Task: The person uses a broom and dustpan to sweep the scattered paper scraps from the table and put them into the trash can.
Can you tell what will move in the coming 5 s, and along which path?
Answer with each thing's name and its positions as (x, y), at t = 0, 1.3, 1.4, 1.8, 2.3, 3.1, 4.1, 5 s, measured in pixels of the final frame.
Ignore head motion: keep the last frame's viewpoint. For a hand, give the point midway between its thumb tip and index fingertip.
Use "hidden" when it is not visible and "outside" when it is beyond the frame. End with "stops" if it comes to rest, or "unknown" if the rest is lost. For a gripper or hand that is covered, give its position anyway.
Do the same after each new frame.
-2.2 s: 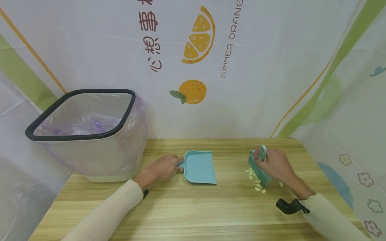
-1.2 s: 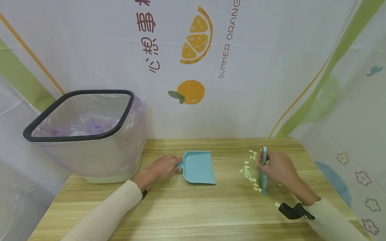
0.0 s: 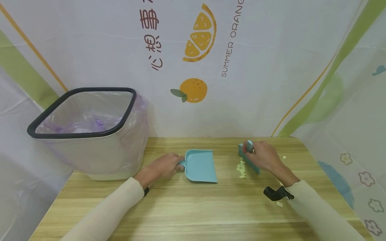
small blue hand brush: (249, 157) (236, 162) (235, 162) (236, 163) (233, 159) (231, 160) (219, 160) (222, 159)
pile of yellow paper scraps: (242, 169) (229, 168) (229, 167) (229, 168) (226, 166) (224, 166) (216, 168) (210, 164)
right hand: (243, 151) (231, 152) (230, 152) (231, 155) (229, 151) (225, 151) (212, 152) (214, 151)

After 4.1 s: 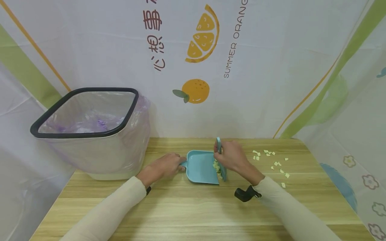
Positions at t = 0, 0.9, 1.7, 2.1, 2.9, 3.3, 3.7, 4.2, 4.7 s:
small blue hand brush: (221, 161) (224, 160) (221, 161) (214, 163) (210, 164) (214, 151) (211, 143) (209, 149) (211, 156)
pile of yellow paper scraps: (218, 169) (212, 165) (210, 167) (209, 168) (204, 170) stops
right hand: (213, 153) (216, 152) (214, 153) (206, 155) (204, 156) (209, 148) (206, 146) (206, 149) (207, 152)

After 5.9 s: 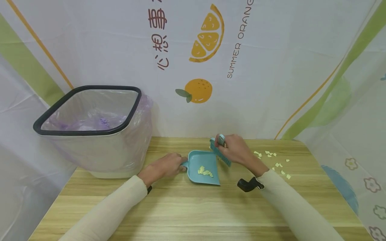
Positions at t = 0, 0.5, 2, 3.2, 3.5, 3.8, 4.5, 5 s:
light blue dustpan: (203, 167) (203, 167) (203, 168) (203, 152) (204, 148) (205, 138) (197, 118) (176, 106)
small blue hand brush: (220, 151) (220, 158) (222, 158) (232, 163) stops
pile of yellow paper scraps: (205, 172) (205, 172) (205, 172) (207, 157) (208, 153) (208, 144) (203, 124) (181, 111)
left hand: (183, 167) (183, 167) (184, 167) (182, 153) (181, 148) (178, 140) (167, 121) (149, 110)
right hand: (215, 147) (214, 153) (217, 153) (227, 153) stops

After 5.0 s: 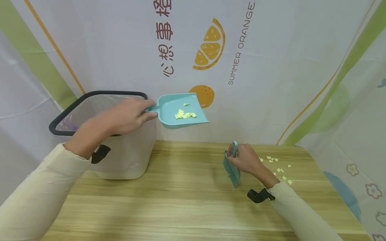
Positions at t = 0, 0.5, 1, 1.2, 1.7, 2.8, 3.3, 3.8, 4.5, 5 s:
light blue dustpan: (180, 110) (154, 107) (130, 108) (119, 108) (106, 106) (103, 105) (100, 99) (106, 91) (151, 104) (188, 121)
pile of yellow paper scraps: (185, 114) (161, 111) (136, 110) (126, 111) (114, 110) (115, 126) hidden hidden hidden hidden
left hand: (154, 114) (130, 112) (102, 115) (91, 114) (75, 111) (68, 108) (64, 103) (75, 101) (121, 112) (157, 124)

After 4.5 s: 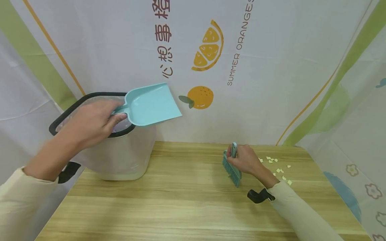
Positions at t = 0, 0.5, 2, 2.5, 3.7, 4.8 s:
light blue dustpan: (151, 105) (187, 121) (208, 172) (207, 177) stops
small blue hand brush: (232, 167) (233, 166) (233, 167) (233, 167) (271, 163) (288, 160)
left hand: (121, 113) (157, 125) (186, 172) stops
right hand: (226, 158) (227, 158) (228, 158) (228, 158) (268, 155) (285, 155)

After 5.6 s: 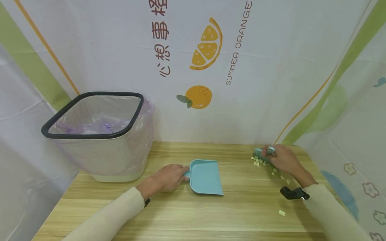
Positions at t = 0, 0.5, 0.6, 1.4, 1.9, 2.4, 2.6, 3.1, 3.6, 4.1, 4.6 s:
small blue hand brush: (265, 156) (260, 165) (259, 167) (293, 171) (281, 170) (265, 168) (258, 168) (243, 168) (253, 171) (249, 174) (235, 169)
pile of yellow paper scraps: (263, 165) (255, 172) (253, 174) (252, 176) (252, 176) (252, 176) (250, 177) (238, 178) (238, 180) (239, 180) (227, 177)
right hand: (261, 156) (258, 165) (258, 166) (289, 161) (273, 160) (257, 158) (251, 159) (238, 161) (249, 162) (241, 165) (229, 161)

